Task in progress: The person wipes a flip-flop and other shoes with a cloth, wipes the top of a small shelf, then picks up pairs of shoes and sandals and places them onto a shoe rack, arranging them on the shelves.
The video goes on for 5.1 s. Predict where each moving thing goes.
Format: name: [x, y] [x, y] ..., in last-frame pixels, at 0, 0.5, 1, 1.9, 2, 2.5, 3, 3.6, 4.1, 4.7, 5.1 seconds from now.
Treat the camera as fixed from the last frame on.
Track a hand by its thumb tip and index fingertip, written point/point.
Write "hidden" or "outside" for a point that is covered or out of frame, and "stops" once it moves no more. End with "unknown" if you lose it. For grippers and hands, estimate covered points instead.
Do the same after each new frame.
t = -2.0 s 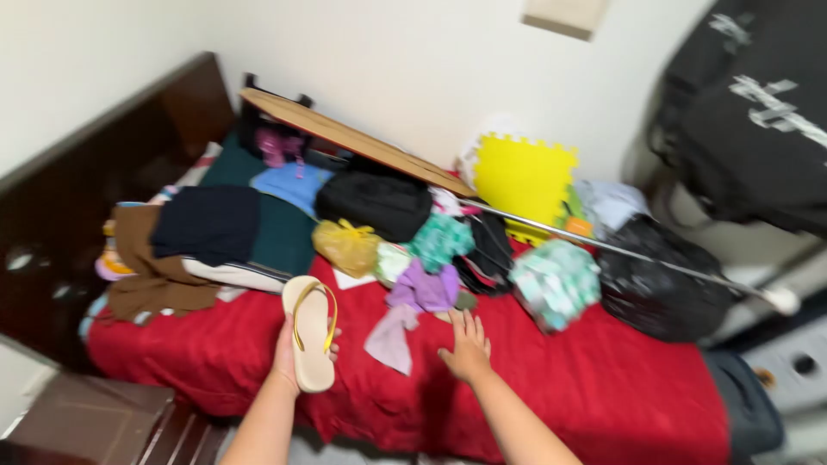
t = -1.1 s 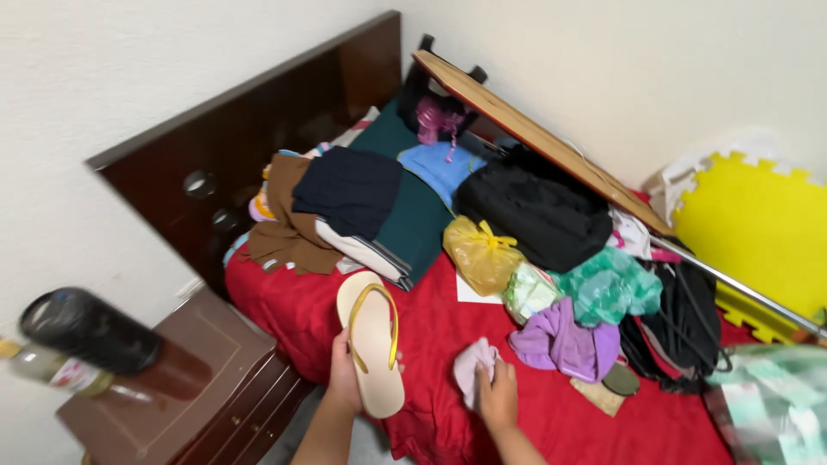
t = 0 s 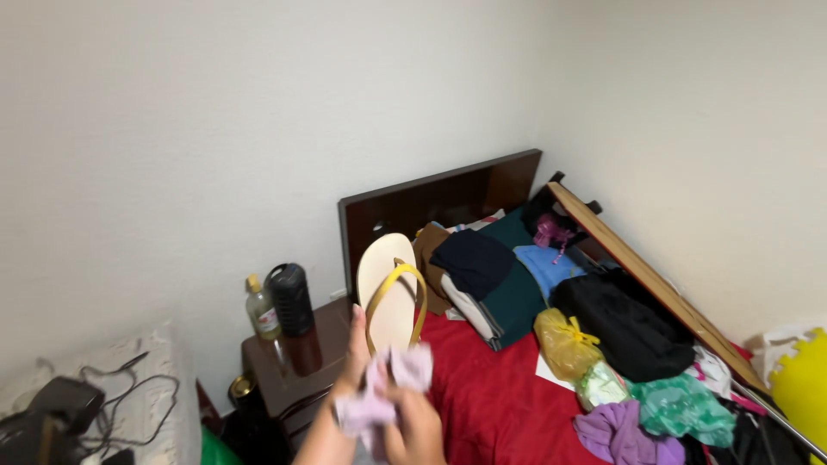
cream flip-flop with gold strap: [392, 316] [409, 400] [408, 352] [357, 313] [345, 320] outside outside outside outside outside outside
pale pink cleaning cloth: [382, 390] [394, 313] [429, 276] [368, 378] [373, 421] [396, 413] outside outside outside outside outside
left hand: [367, 313]/[412, 319] [388, 341]/[418, 324] [387, 329]/[429, 357] [330, 319]/[368, 305] [294, 329]/[352, 308] outside outside outside outside outside outside
right hand: [393, 409]/[382, 391] [400, 331]/[403, 295] [431, 265]/[436, 249] [374, 398]/[367, 386] [377, 426]/[369, 415] [354, 380]/[348, 390] outside outside outside outside [252, 457]/outside

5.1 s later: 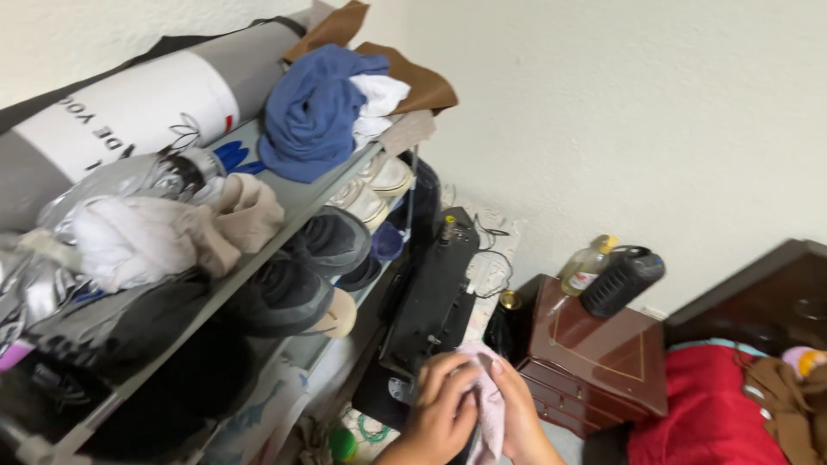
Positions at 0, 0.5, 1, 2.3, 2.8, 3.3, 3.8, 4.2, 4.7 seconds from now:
pale pink cleaning cloth: [485, 400] [592, 458] outside hidden hidden hidden outside outside outside
left hand: [467, 392]/[468, 371] [583, 434]/[584, 402] outside unknown
right hand: [498, 364]/[474, 355] [596, 433]/[585, 410] outside unknown

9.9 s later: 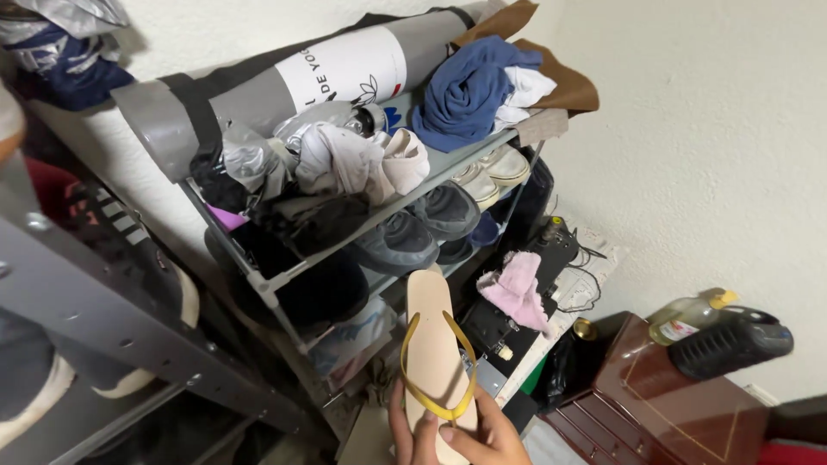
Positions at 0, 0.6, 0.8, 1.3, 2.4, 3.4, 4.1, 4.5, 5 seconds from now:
cream flip-flop with gold strap: [437, 362] [409, 328] [399, 310] [391, 346] stops
bundle of white and beige garments: [362, 161] [362, 161] [362, 161] [362, 161] [460, 187] [446, 378] outside outside outside
left hand: [422, 415]/[413, 380] [412, 350]/[387, 330] [404, 322]/[378, 306] [368, 365]/[373, 348] [263, 195]/[255, 169] [375, 318]/[403, 246] [639, 374]/[693, 413] outside outside
right hand: [446, 431]/[455, 380] [427, 366]/[445, 327] [405, 335]/[421, 306] [404, 319]/[400, 315] [504, 170]/[501, 158] [485, 288]/[502, 237] outside/[698, 464] outside outside

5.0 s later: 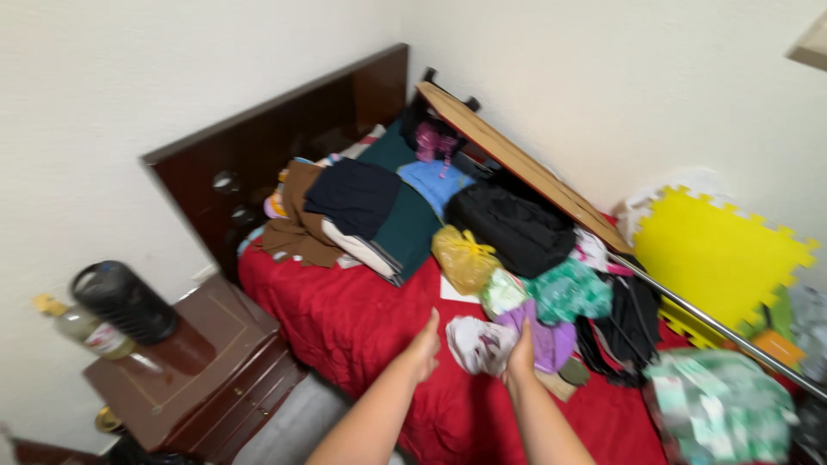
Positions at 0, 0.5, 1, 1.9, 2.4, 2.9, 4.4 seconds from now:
bundle of white and beige garments: [481, 345] hidden hidden hidden hidden hidden [459, 382]
bundle of blue and white clothes: outside outside outside outside outside outside [360, 306]
left hand: [433, 310]/[434, 326] [314, 269]/[328, 270] outside outside unknown
right hand: [524, 319]/[491, 324] [318, 261]/[325, 246] outside unknown

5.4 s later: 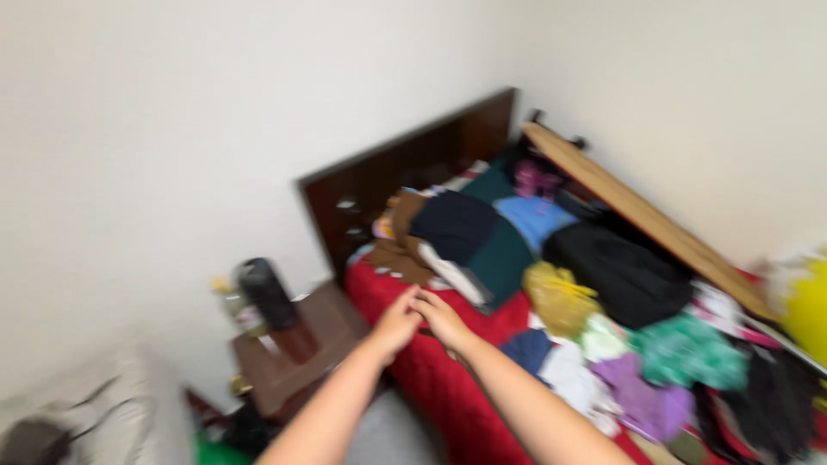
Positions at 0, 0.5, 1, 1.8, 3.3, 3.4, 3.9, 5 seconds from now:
brown fabric piece with gray underside: hidden hidden hidden hidden outside [303, 336] [516, 354] [642, 370]
left hand: [420, 311]/[419, 288] outside outside outside [87, 350]/outside [290, 324]/[230, 291] [456, 326]/[452, 321] [488, 349]/[455, 317]
right hand: [412, 298]/[408, 290] [138, 323]/[156, 282] outside outside [258, 262]/[243, 248] [369, 267]/[352, 252] [568, 334]/[558, 325] [534, 336]/[528, 330]

